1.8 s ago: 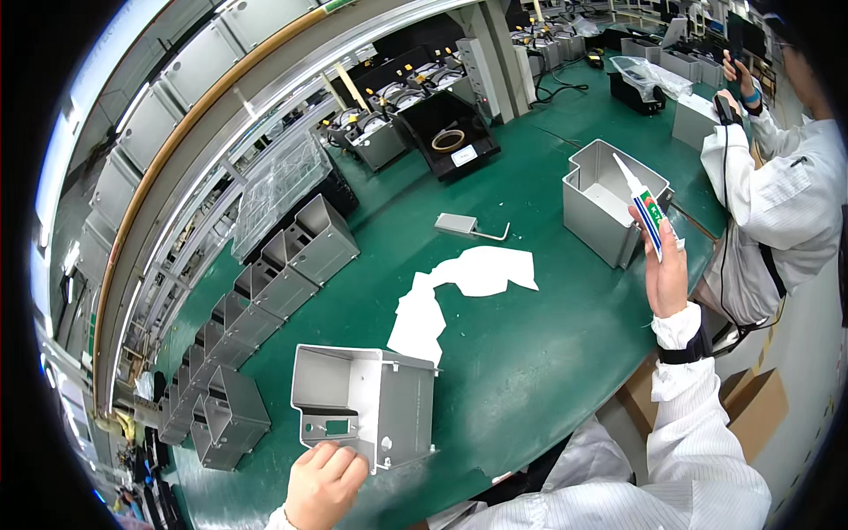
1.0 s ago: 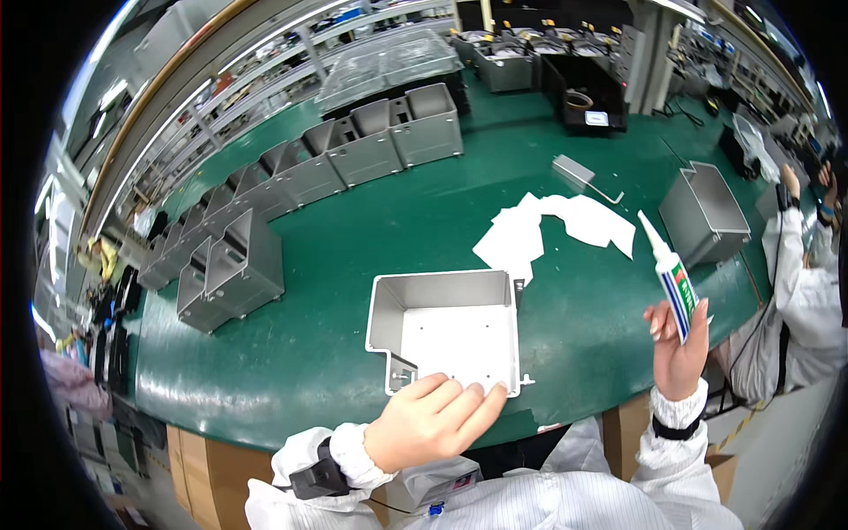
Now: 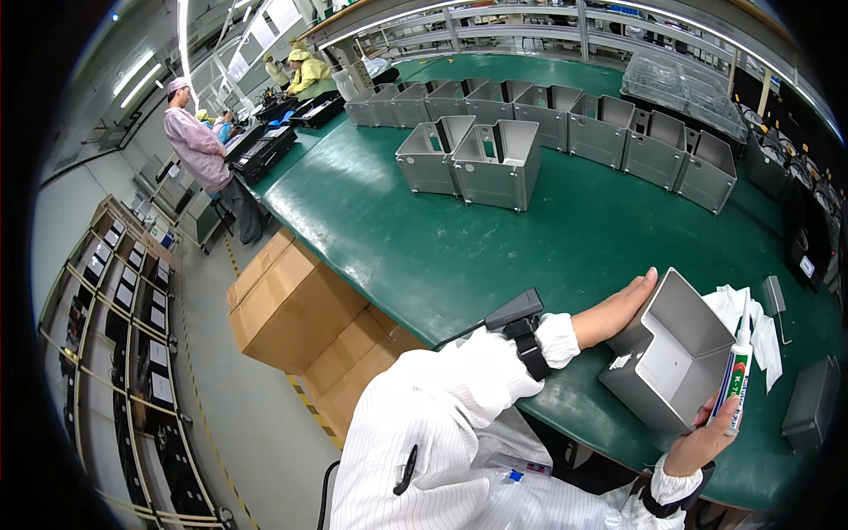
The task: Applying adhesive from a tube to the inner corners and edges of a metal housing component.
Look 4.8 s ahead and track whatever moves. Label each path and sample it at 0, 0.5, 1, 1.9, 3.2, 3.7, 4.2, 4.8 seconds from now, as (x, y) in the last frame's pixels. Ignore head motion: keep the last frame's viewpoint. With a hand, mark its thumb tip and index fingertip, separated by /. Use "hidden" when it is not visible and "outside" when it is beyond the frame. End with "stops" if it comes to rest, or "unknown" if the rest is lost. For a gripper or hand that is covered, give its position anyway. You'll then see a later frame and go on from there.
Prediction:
grey metal housing: (669, 352) (666, 352) (666, 352) (666, 352) (666, 352) (671, 361) (653, 359) (662, 372)
white adhesive tube: (737, 371) (733, 372) (729, 372) (733, 375) (733, 372) (717, 407) (765, 450) (709, 487)
left hand: (651, 272)/(657, 284) (475, 161)/(431, 171) (460, 158)/(433, 155) (456, 147)/(456, 144) (621, 253)/(615, 231) (672, 336)/(656, 291) (626, 366)/(621, 277) (637, 411)/(629, 305)
right hand: (739, 397)/(713, 407) (733, 398)/(707, 408) (729, 399)/(709, 405) (729, 405)/(711, 409) (733, 400)/(712, 409) (715, 439)/(683, 441) (744, 503)/(729, 454) (720, 514)/(698, 513)

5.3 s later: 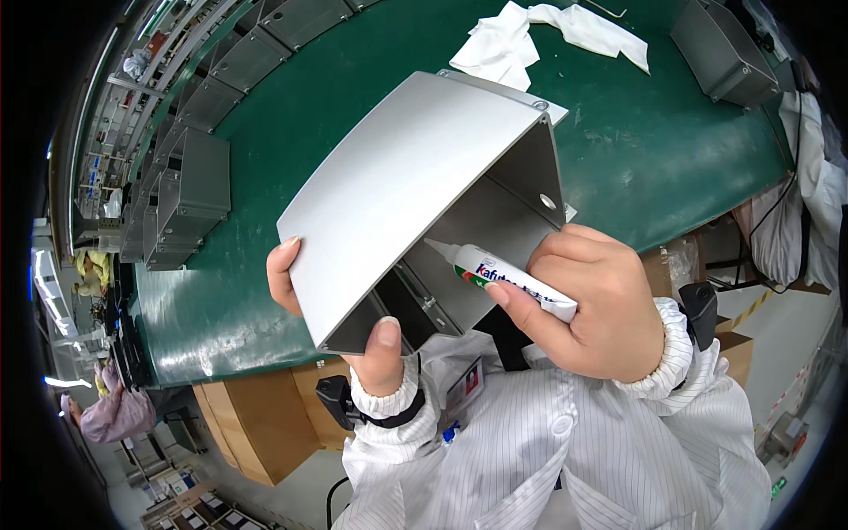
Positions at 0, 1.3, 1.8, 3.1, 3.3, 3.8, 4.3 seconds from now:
grey metal housing: (417, 205) (425, 222) (427, 226) (424, 236) (429, 238) (435, 254) (456, 231)
white adhesive tube: (501, 276) (501, 266) (492, 272) (528, 276) (536, 278) (578, 267) (558, 259)
left hand: (392, 315)/(281, 238) (392, 318)/(277, 233) (391, 315)/(277, 227) (393, 323)/(280, 229) (394, 313)/(277, 233) (417, 273)/(259, 185) (454, 296)/(269, 176)
right hand: (506, 296)/(532, 299) (483, 274)/(518, 278) (485, 274)/(506, 265) (499, 274)/(500, 252) (505, 273)/(508, 251) (544, 267)/(538, 255) (532, 250)/(527, 235)

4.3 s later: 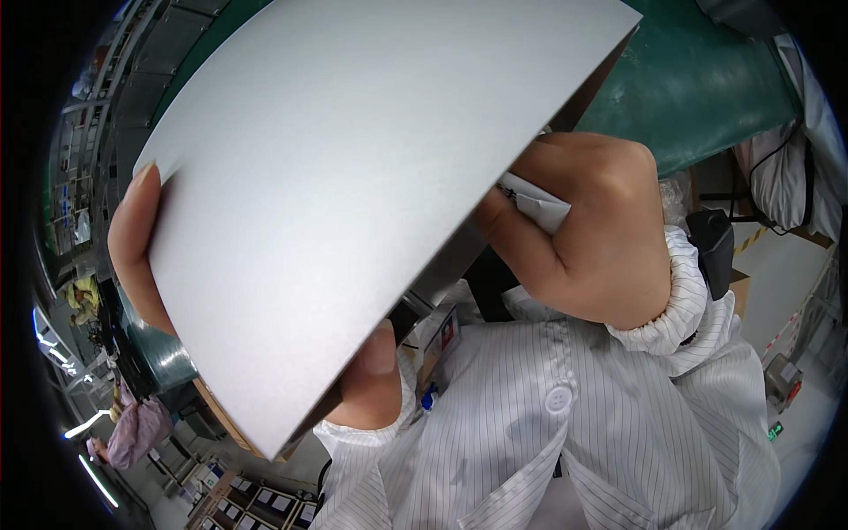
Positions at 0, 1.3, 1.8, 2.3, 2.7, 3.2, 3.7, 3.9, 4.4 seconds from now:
grey metal housing: (371, 185) (377, 204) (399, 147) (410, 2) (418, 13) outside (463, 6) (463, 8) (481, 9)
white adhesive tube: (533, 201) (582, 172) (469, 85) (465, 62) (449, 88) (474, 89) (479, 92) (483, 93) (497, 90)
left hand: (366, 293)/(128, 187) (376, 251)/(165, 107) unknown
right hand: (496, 192)/(488, 171) (550, 172)/(534, 147) (466, 101)/(489, 78) (471, 97)/(525, 54) (481, 123)/(534, 93) (495, 115)/(540, 93) (489, 113)/(533, 89) (492, 115)/(538, 93) (499, 106)/(541, 90)

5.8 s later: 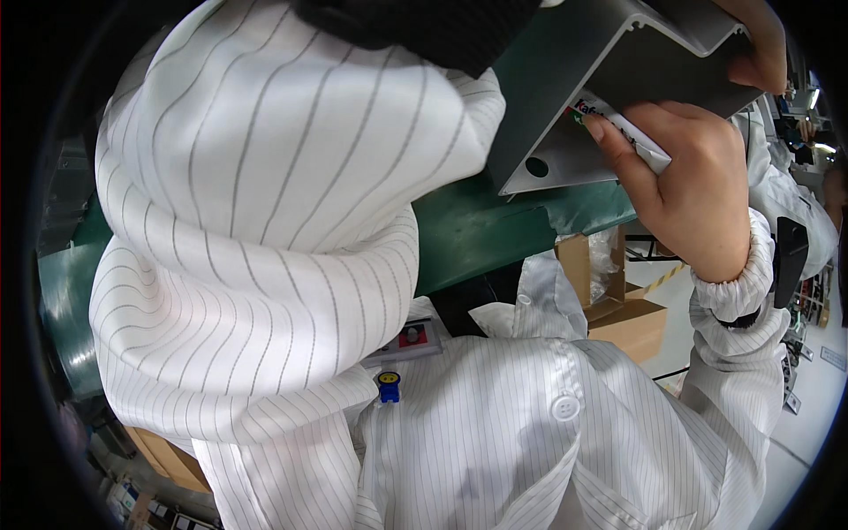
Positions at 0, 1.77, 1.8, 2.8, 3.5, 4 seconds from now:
grey metal housing: (616, 86) (651, 41) (655, 39) (638, 20) (627, 9) (526, 20)
white adhesive tube: (613, 127) (644, 87) (644, 88) (631, 71) hidden hidden
right hand: (597, 130)/(629, 138) (641, 90)/(665, 106) (640, 90)/(663, 105) (639, 77)/(656, 97) (808, 103)/(753, 71) unknown

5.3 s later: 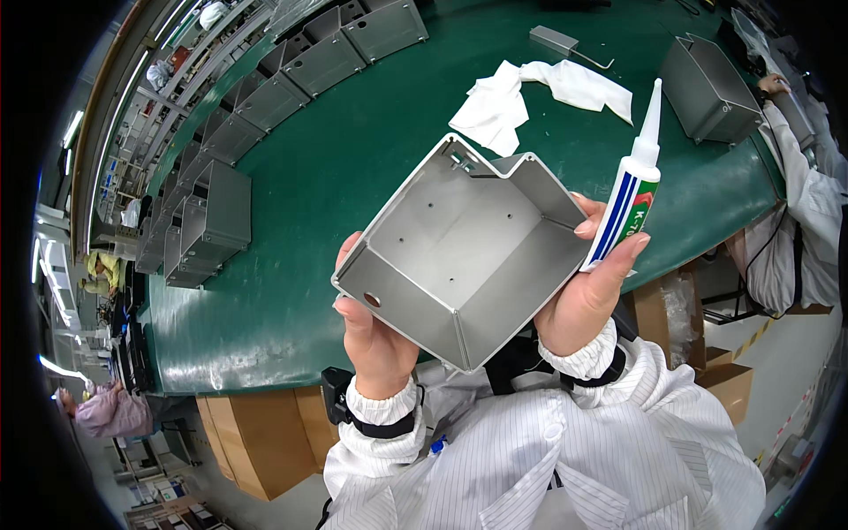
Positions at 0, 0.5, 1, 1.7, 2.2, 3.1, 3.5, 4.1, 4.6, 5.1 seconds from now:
grey metal housing: (457, 252) (416, 266) (434, 268) (428, 270) (424, 273) (429, 273) (429, 273) (432, 269) (463, 259) (470, 260)
white adhesive tube: (629, 196) (670, 211) (542, 341) (459, 311) (462, 309) (460, 308) (460, 307) (458, 310) (481, 308) (471, 305)
left hand: (335, 300)/(363, 236) (324, 323)/(310, 247) (367, 323)/(321, 238) (379, 330)/(321, 242) (379, 334)/(319, 240) (381, 332)/(317, 244) (382, 332)/(317, 243) (375, 319)/(320, 239) (441, 293)/(334, 195) (429, 303)/(329, 199)
right hand: (650, 240)/(587, 236) (718, 287)/(614, 274) (552, 388)/(568, 337) (461, 311)/(491, 320) (462, 310)/(484, 312) (456, 306)/(460, 292) (455, 305)/(459, 291) (466, 315)/(472, 301) (467, 307)/(467, 293) (468, 304)/(478, 301)

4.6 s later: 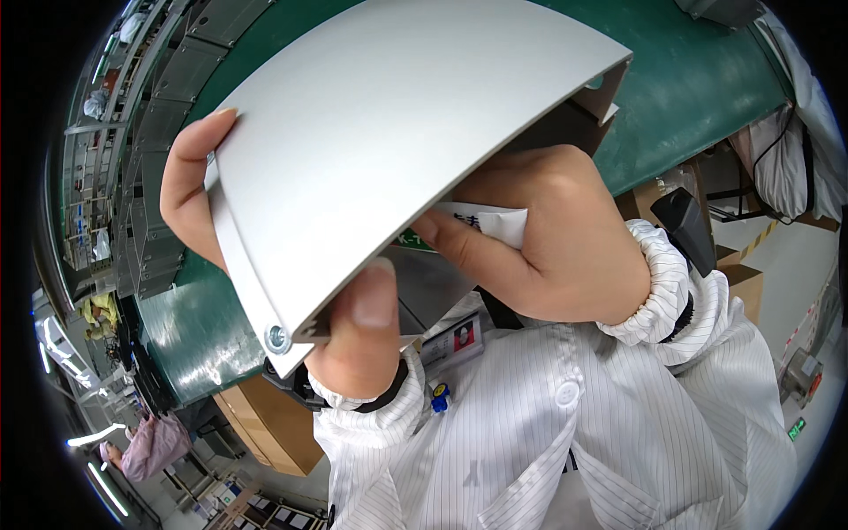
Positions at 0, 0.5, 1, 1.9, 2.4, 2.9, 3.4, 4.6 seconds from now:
grey metal housing: (404, 152) (421, 154) (433, 150) (432, 153) (433, 154) (432, 159) (436, 158) (441, 165)
white adhesive tube: (457, 225) (442, 223) (464, 212) (452, 226) (465, 216) (489, 206) (497, 205) (523, 178)
left hand: (361, 218)/(210, 126) (343, 242)/(203, 134) (368, 252)/(202, 125) (380, 234)/(206, 129) (378, 229)/(203, 124) (394, 219)/(202, 120) (404, 213)/(201, 123) (414, 204)/(214, 109)
right hand: (435, 227)/(433, 207) (435, 223)/(452, 214) (462, 208)/(472, 203) (448, 228)/(463, 222) (467, 216)/(484, 212) (482, 201)/(481, 188) (485, 201)/(490, 194) (519, 170)/(543, 191)

